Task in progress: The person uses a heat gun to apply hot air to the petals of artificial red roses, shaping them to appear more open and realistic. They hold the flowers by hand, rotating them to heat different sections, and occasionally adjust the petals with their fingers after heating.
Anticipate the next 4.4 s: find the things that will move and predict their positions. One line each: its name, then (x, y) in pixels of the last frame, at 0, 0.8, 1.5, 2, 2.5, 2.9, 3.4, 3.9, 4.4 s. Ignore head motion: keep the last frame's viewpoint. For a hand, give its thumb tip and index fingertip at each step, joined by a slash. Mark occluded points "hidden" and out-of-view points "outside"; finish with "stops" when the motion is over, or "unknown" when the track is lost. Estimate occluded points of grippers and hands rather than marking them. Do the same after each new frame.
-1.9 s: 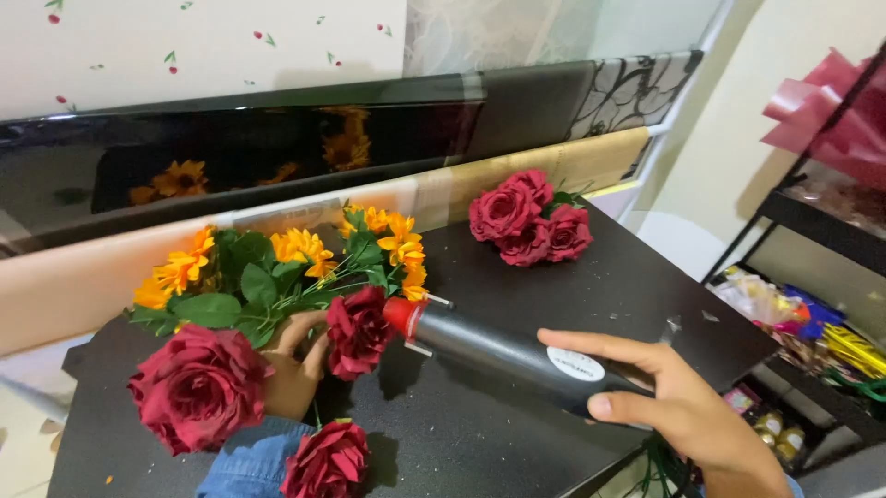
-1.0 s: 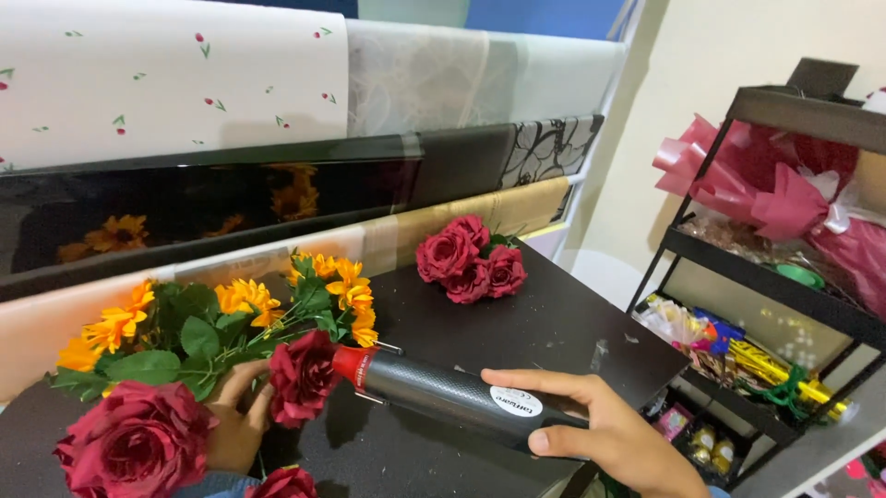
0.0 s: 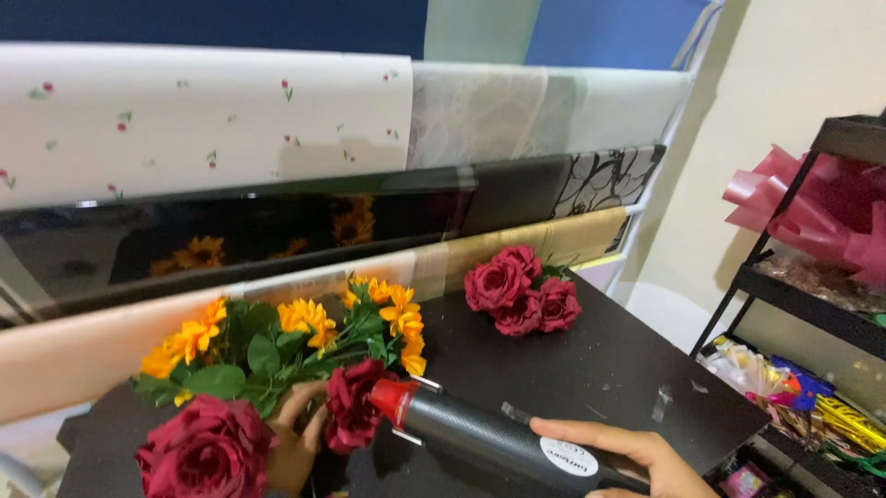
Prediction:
black heat gun with red nozzle: (507, 444) (504, 438) (512, 445) (514, 462) (521, 459) (515, 469) (518, 470) (514, 495) (525, 492)
bunch of artificial red roses: (280, 443) (283, 450) (283, 457) (282, 460) (287, 458) stops
right hand: (579, 494)/(537, 427) (572, 493)/(529, 422) (572, 489)/(535, 421) outside/(543, 436) outside/(550, 434) outside/(539, 441) outside/(544, 442) outside/(535, 464) outside/(549, 463)

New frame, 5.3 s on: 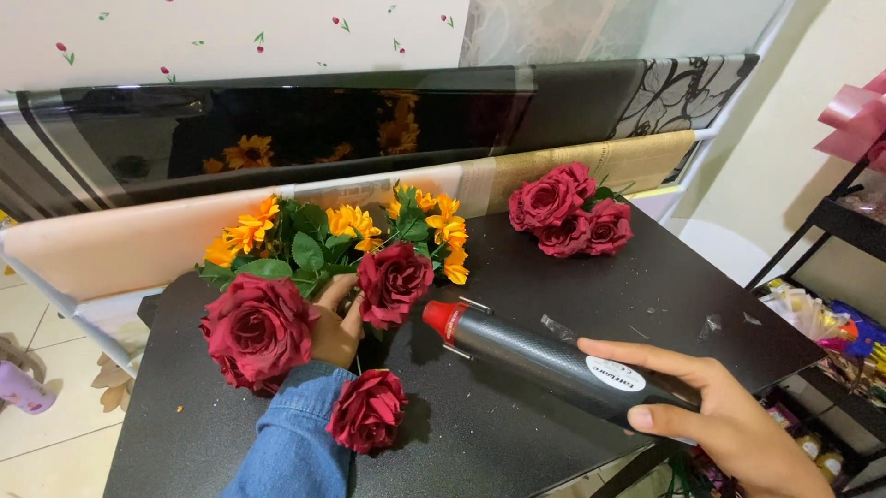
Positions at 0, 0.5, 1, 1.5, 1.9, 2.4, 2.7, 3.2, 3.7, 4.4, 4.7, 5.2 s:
black heat gun with red nozzle: (559, 368) (577, 333) (558, 335) (545, 344) (552, 354) (552, 341) (562, 344) (544, 377) (515, 373) (533, 374) (530, 354) (521, 341)
bunch of artificial red roses: (332, 339) (341, 343) (341, 343) (344, 345) (345, 344) (322, 329) (318, 344) (278, 373) (313, 371) (316, 350) (305, 341) (302, 334)
left hand: (367, 288)/(373, 278) (372, 302)/(380, 285) (375, 300)/(383, 287) (375, 297)/(383, 286) (376, 297)/(381, 284) (356, 284)/(351, 275) (341, 288)/(380, 281) (367, 379)/(333, 322) (406, 386)/(385, 320) (376, 311)/(372, 276) (367, 309)/(334, 267) (353, 300)/(330, 257)
right hand: (620, 402)/(581, 345) (646, 365)/(604, 309) (625, 365)/(581, 310) (622, 384)/(573, 323) (625, 392)/(580, 333) (634, 382)/(569, 318) (629, 356)/(573, 361) (608, 405)/(557, 423) (545, 385)/(527, 383) (571, 397)/(537, 350) (568, 380)/(537, 327) (559, 371)/(531, 320)

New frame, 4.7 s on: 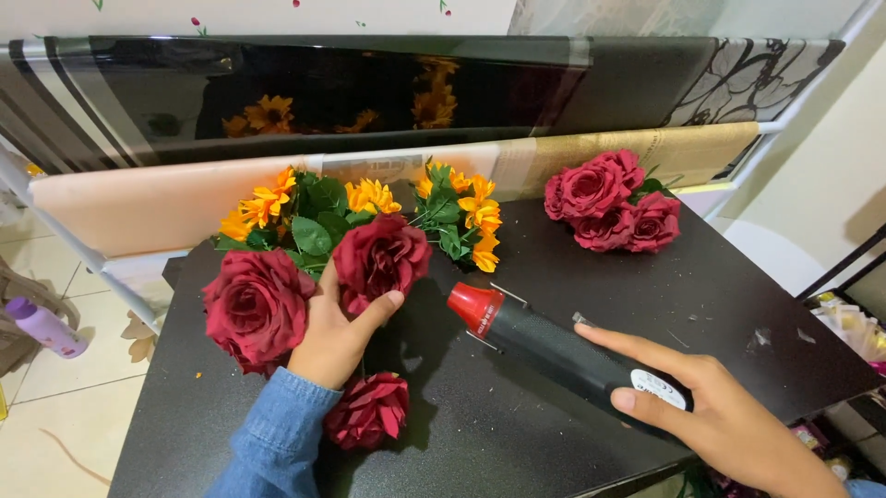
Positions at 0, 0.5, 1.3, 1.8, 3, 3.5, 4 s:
black heat gun with red nozzle: (570, 358) (561, 343) (552, 344) (553, 348) (546, 367) (542, 372) (505, 345)
bunch of artificial red roses: (330, 321) (327, 314) (327, 319) (328, 322) (324, 326) (318, 324) (304, 323)
left hand: (396, 294)/(363, 245) (383, 283)/(360, 234) (387, 286)/(378, 246) (361, 297)/(371, 255) (370, 278)/(379, 268) (370, 288)/(371, 272) (355, 286)/(357, 285)
right hand: (613, 393)/(580, 330) (603, 381)/(573, 322) (595, 378)/(563, 320) (600, 382)/(567, 321) (586, 403)/(557, 340) (588, 414)/(560, 346) (528, 373)/(513, 319)

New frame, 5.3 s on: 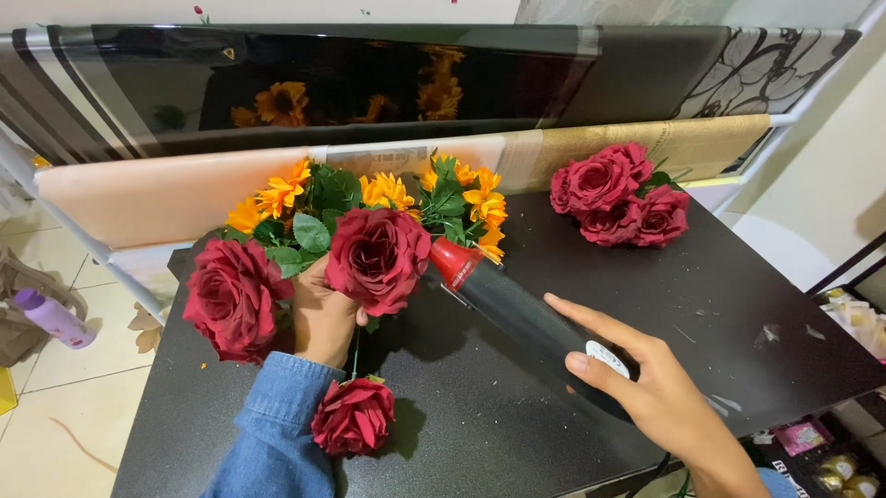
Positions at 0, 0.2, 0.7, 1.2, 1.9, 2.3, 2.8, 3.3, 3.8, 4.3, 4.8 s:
black heat gun with red nozzle: (533, 326) (543, 349) (527, 399) (512, 396) (547, 368) (548, 372) (553, 373) (561, 369) (531, 382) (550, 385) (537, 392)
bunch of artificial red roses: (316, 318) (319, 320) (337, 319) (346, 320) (346, 318) (351, 318) (350, 322) (340, 319) (336, 322) stops
left hand: (363, 280)/(369, 281) (370, 272)/(376, 269) (387, 269)/(389, 273) (397, 276)/(396, 271) (368, 286)/(361, 275) (364, 273)/(371, 243) (355, 272)/(410, 229) (341, 266)/(377, 242) (326, 264)/(377, 246) (304, 260)/(397, 258) (321, 257)/(378, 253)
right hand: (568, 359)/(550, 301) (582, 387)/(560, 323) (569, 449)/(547, 370) (553, 450)/(532, 369) (583, 422)/(568, 346) (585, 428)/(568, 349) (589, 426)/(572, 350) (596, 423)/(577, 347) (571, 430)/(547, 356) (595, 438)/(570, 358) (580, 442)/(554, 363)

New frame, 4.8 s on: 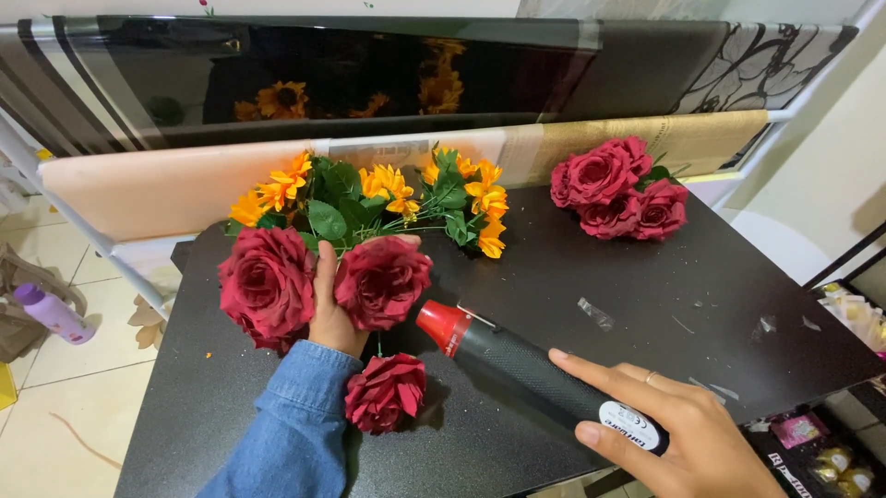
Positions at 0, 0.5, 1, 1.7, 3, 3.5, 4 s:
black heat gun with red nozzle: (540, 379) (548, 366) (540, 380) (556, 359) (556, 392) (564, 401) (571, 306)
left hand: (326, 247)/(382, 244) (333, 243)/(380, 202) (288, 236)/(368, 199) (300, 231)/(374, 202) (328, 236)/(400, 214) (323, 235)/(396, 210) (388, 271)/(388, 263)
right hand: (582, 427)/(556, 351) (586, 418)/(563, 342) (580, 428)/(554, 356) (592, 408)/(569, 336) (652, 471)/(564, 359) (664, 474)/(581, 352) (621, 366)/(569, 295)

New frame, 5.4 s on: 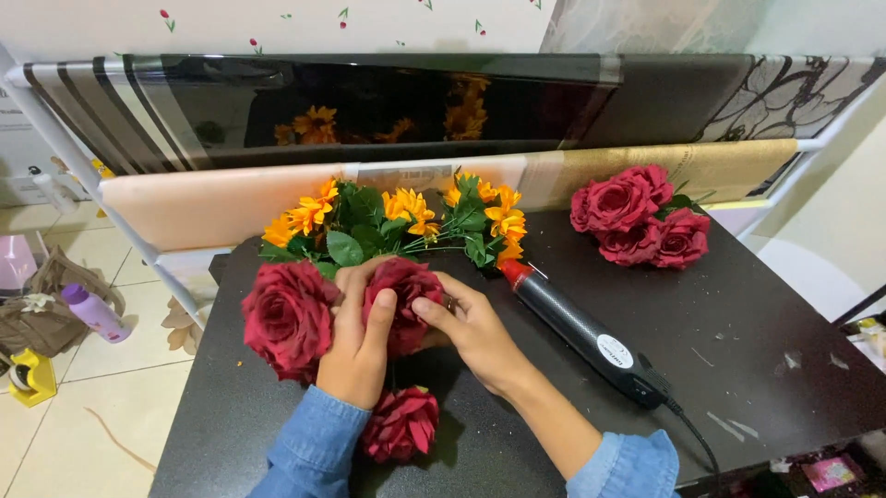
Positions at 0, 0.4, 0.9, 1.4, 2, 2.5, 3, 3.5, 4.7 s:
bunch of artificial red roses: (360, 340) (347, 344) (352, 345) (351, 345) (360, 368) (354, 345) (348, 326) (359, 316) (390, 326)
left hand: (390, 288)/(396, 260) (371, 276)/(385, 266) (417, 312)/(391, 250) (369, 303)/(362, 252) (281, 380)/(241, 316) (336, 334)/(312, 275) (318, 286)/(313, 269) (292, 283)/(300, 254) (418, 285)/(427, 275)
right hand: (407, 301)/(400, 272) (426, 298)/(415, 270) (422, 319)/(420, 267) (448, 312)/(439, 262) (463, 309)/(452, 284) (421, 358)/(392, 335) (410, 351)/(385, 331) (433, 344)/(425, 281) (483, 268)/(453, 227)

